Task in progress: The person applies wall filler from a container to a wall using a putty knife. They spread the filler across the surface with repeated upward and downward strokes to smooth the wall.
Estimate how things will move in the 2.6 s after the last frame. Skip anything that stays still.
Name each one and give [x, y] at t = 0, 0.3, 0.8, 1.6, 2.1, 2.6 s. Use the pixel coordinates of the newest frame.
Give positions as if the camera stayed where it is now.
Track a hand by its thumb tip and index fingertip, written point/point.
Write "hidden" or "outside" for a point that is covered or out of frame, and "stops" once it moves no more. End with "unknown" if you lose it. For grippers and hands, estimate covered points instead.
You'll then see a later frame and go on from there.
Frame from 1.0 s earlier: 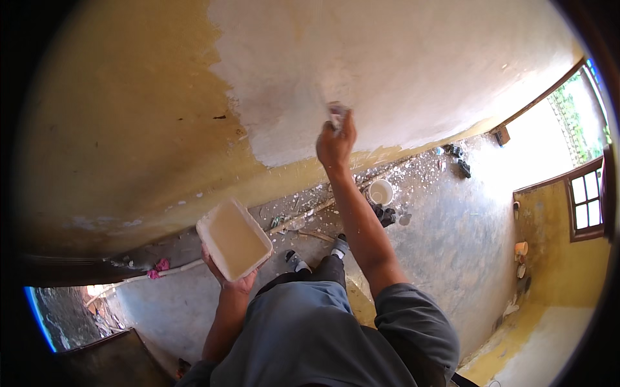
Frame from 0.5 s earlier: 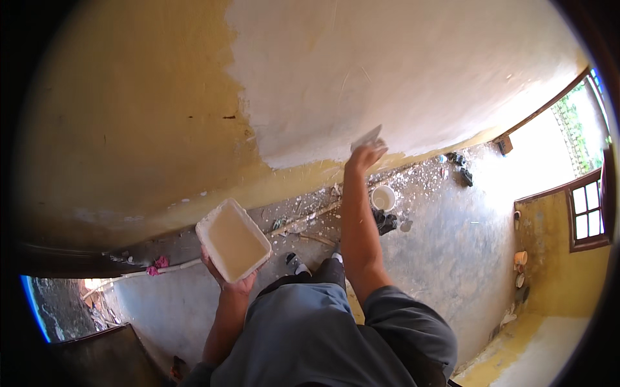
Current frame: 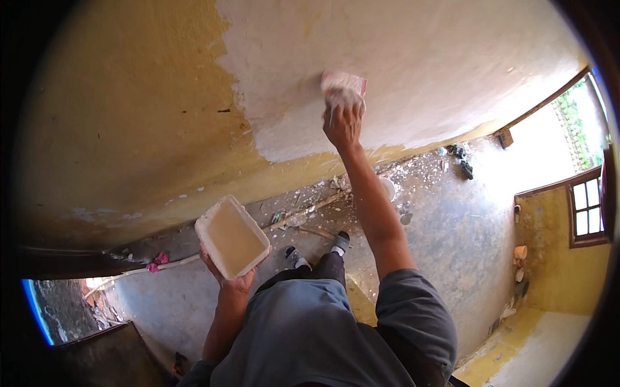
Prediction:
putty knife: [344, 88] [375, 131] [368, 89] [334, 163] [322, 127] [378, 42]
right hand: [336, 109]/[339, 95] [366, 142]/[370, 133] [356, 104]/[362, 97] [330, 159]/[333, 152] [327, 135]/[333, 127] [359, 47]/[356, 33]

